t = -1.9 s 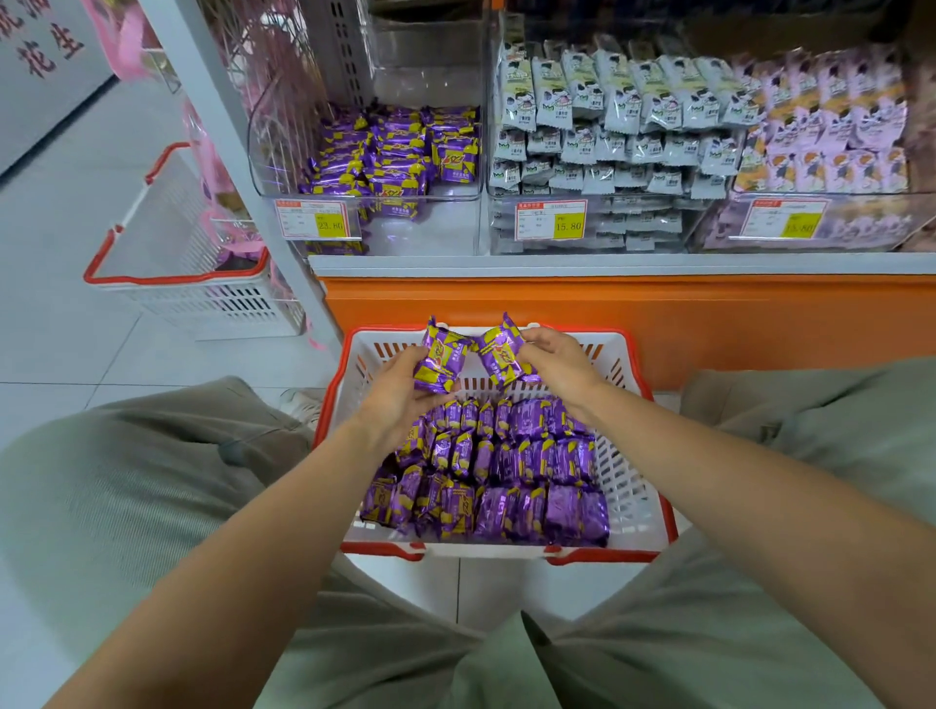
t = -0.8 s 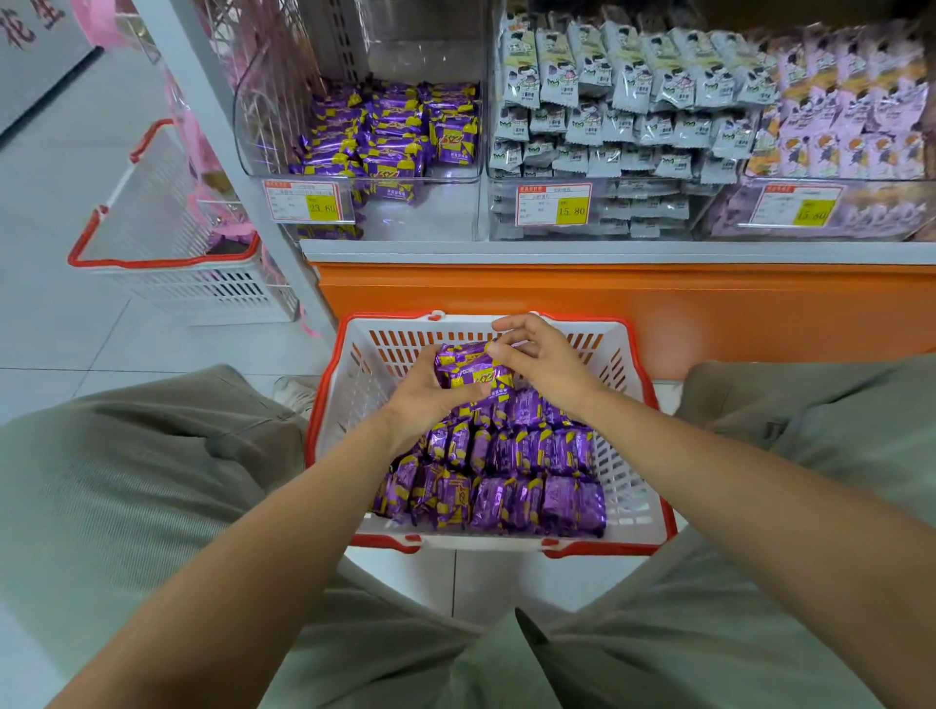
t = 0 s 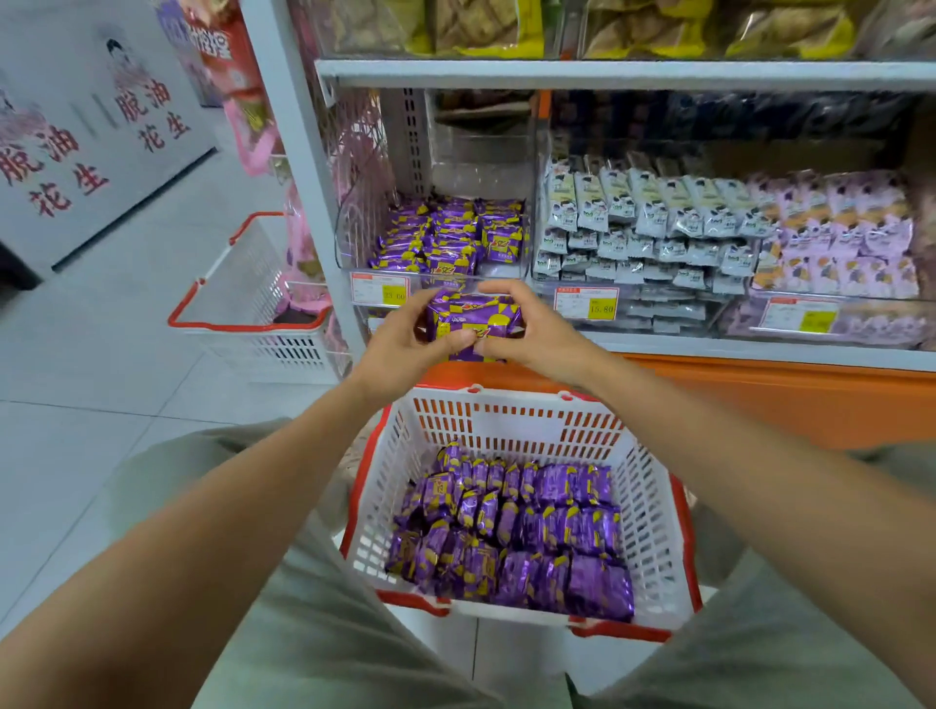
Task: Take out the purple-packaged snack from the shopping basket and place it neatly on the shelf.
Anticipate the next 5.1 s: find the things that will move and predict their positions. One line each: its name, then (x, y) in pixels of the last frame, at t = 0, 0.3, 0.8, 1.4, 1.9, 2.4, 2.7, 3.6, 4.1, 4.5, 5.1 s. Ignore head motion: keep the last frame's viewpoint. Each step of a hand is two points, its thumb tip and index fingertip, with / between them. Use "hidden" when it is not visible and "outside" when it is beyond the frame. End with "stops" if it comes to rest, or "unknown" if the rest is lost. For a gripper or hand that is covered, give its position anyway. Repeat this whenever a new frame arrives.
bunch of purple snack packets: (474, 322) (462, 226) (452, 271) (449, 273) (445, 280) stops
left hand: (475, 335)/(453, 305) (426, 229)/(407, 214) (415, 257)/(404, 273) (403, 251)/(397, 276) (412, 255)/(406, 276) (453, 355)/(456, 341) (469, 491)/(459, 468) (476, 505)/(465, 466) (478, 433)/(498, 469) (491, 443)/(490, 449) (506, 475)/(490, 419)
right hand: (479, 351)/(479, 297) (456, 246)/(469, 196) (449, 289)/(460, 258) (467, 259)/(467, 262) (454, 263)/(461, 271) (500, 341)/(484, 345) (560, 460)/(557, 447) (540, 480)/(594, 468) (510, 478)/(520, 436) (521, 467)/(512, 429) (505, 456)/(511, 417)

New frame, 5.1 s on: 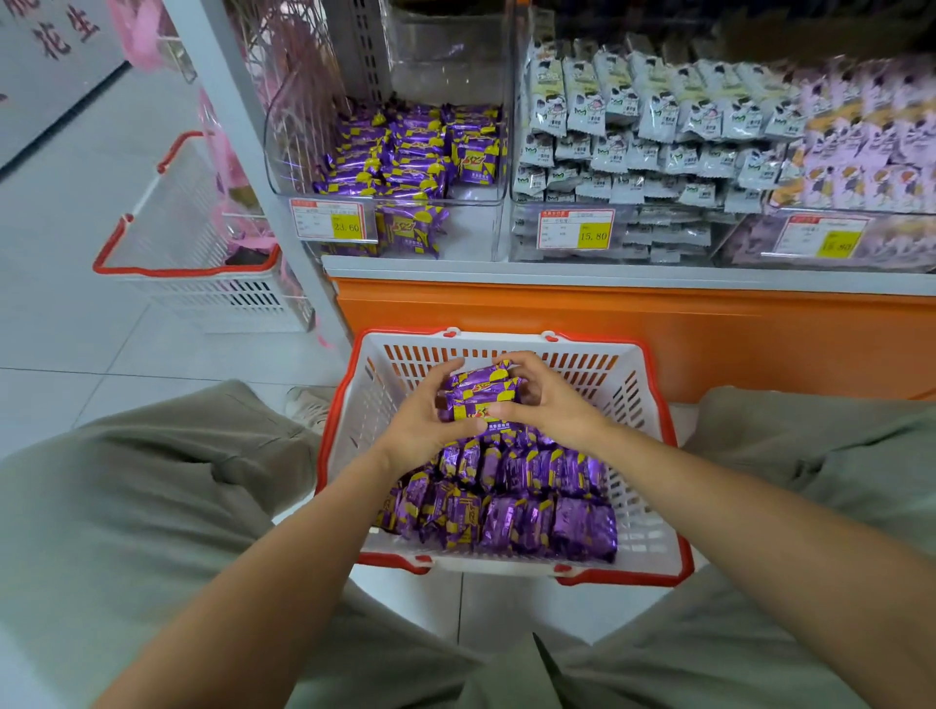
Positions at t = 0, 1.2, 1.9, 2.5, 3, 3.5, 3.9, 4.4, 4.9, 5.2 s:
bunch of purple snack packets: (480, 393) (400, 235) (374, 182) (368, 188) (374, 158) (386, 114) (441, 119) (470, 154) (471, 157) (474, 167)
left hand: (486, 428)/(468, 368) (370, 173)/(403, 201) (278, 162)/(308, 178) (277, 158)/(305, 170) (311, 111)/(364, 133) (391, 121)/(374, 101) (437, 120)/(404, 101) (467, 165)/(448, 132) (466, 168)/(448, 134) (472, 177)/(463, 141)
right hand: (485, 410)/(491, 365) (418, 230)/(412, 201) (416, 186)/(418, 160) (418, 193)/(413, 168) (394, 146)/(387, 126) (409, 104)/(403, 69) (501, 128)/(507, 65) (508, 155)/(520, 64) (522, 178)/(529, 81) (521, 164)/(533, 79)

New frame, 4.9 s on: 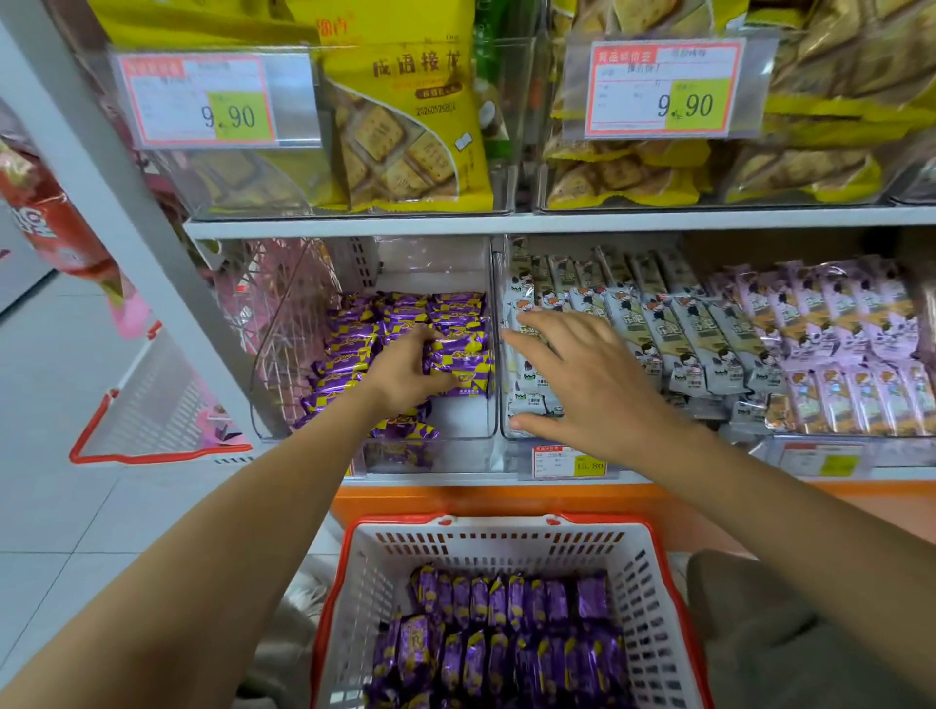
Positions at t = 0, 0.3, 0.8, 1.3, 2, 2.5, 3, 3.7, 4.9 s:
bunch of purple snack packets: hidden hidden hidden hidden hidden hidden hidden (450, 653) (481, 607)
left hand: (453, 378)/(434, 340) (460, 387)/(449, 345) (457, 387)/(452, 338) (457, 388)/(433, 343) (466, 456)/(470, 441) (474, 666)/(453, 627) (430, 671)/(432, 620) (430, 664)/(431, 622) (475, 650)/(480, 656)
right hand: (511, 420)/(511, 329) (509, 411)/(515, 326) (506, 407)/(512, 324) (510, 409)/(512, 327) (544, 508)/(535, 493) (565, 669)/(571, 611) (474, 674)/(459, 622) (461, 649)/(474, 642) (482, 632)/(486, 612)

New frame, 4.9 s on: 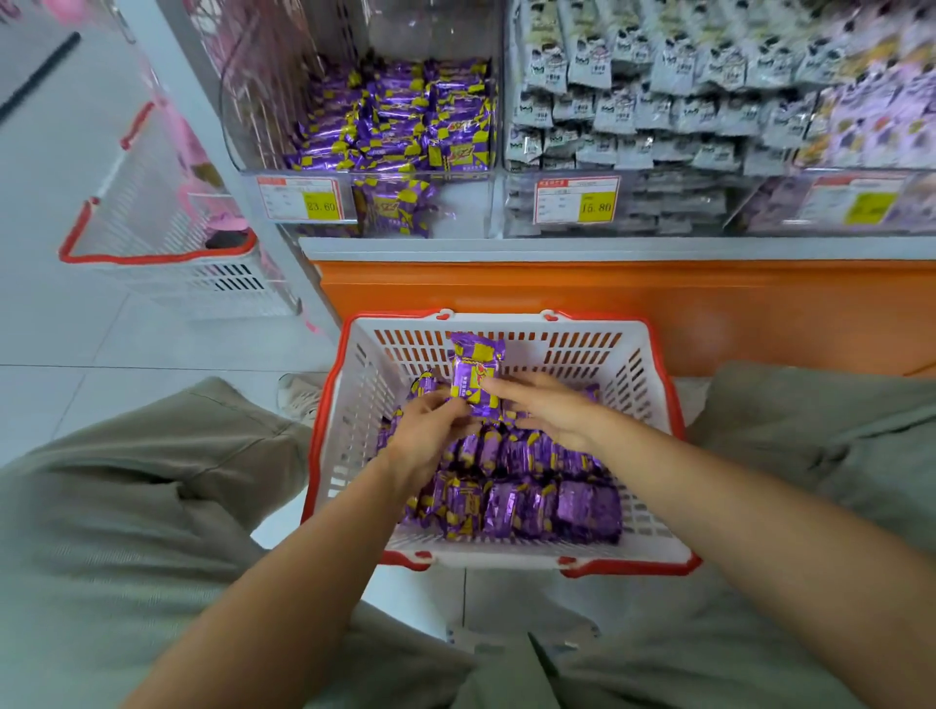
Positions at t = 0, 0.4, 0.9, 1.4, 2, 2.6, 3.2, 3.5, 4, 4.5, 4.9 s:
bunch of purple snack packets: (475, 374) (496, 376) (484, 364) (448, 290) (425, 80) (451, 143) (457, 171) (462, 173) (451, 190) stops
left hand: (469, 411)/(473, 412) (487, 409)/(451, 332) (479, 404)/(469, 356) (456, 315)/(446, 255) (433, 119)/(395, 64) (451, 155)/(437, 103) (458, 183)/(455, 125) (457, 188)/(454, 130) (432, 111)/(432, 97) (432, 367)/(433, 357) (436, 450)/(429, 424)
right hand: (476, 388)/(480, 385) (493, 399)/(494, 347) (480, 385)/(487, 317) (451, 292)/(453, 216) (506, 154)/(499, 29) (512, 157)/(512, 68) (512, 156)/(512, 69) (512, 158)/(511, 71) (509, 143)/(507, 46) (510, 368)/(509, 364) (523, 457)/(515, 412)

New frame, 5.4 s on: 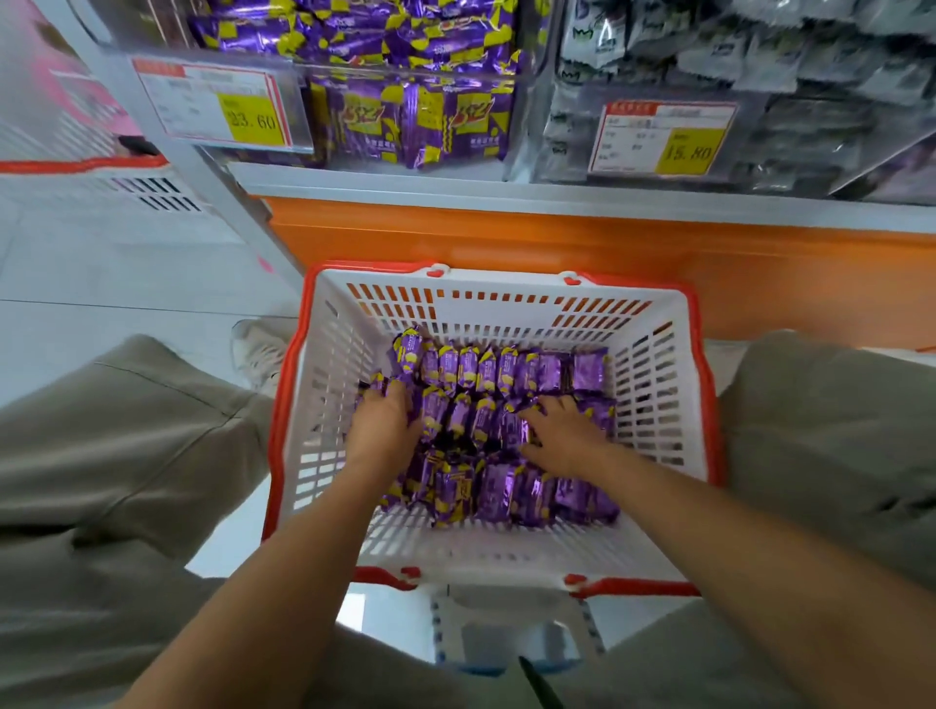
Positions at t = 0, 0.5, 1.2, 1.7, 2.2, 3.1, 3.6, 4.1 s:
small bunch of purple snack packets: hidden (459, 392) (509, 301) outside (453, 8) (471, 78) (470, 106) (477, 122)
left hand: (418, 417)/(400, 403) (439, 410)/(458, 383) (494, 364)/(485, 320) (391, 49)/outside (452, 0)/outside outside/(403, 61) (482, 36)/(425, 109) (484, 50)/(412, 128)
right hand: (519, 444)/(522, 408) (489, 361)/(472, 383) (497, 371)/(514, 301) (642, 82)/outside outside (579, 29)/outside (579, 44)/outside (578, 61)/outside

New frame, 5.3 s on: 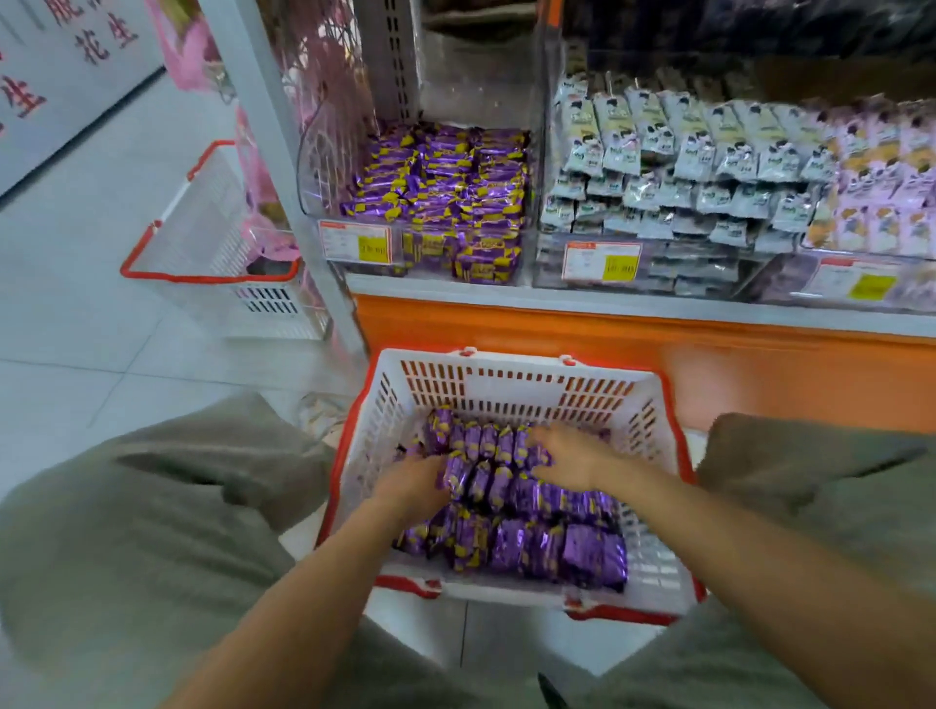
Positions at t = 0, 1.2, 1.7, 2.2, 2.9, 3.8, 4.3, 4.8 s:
small bunch of purple snack packets: hidden (455, 428) (440, 335) (430, 172) (429, 216) stops
left hand: (446, 482)/(439, 469) (446, 451)/(451, 431) (432, 365)/(425, 327) (368, 290)/(379, 209) (362, 298)/(376, 219) (370, 247)/(368, 223) (386, 218)/(348, 238) (397, 222)/(364, 242)
right hand: (531, 466)/(529, 438) (466, 436)/(467, 411) (455, 348)/(448, 307) (444, 179)/(425, 138) (439, 235)/(420, 214) (436, 242)/(421, 222) (444, 235)/(428, 215) (426, 221)/(424, 221)

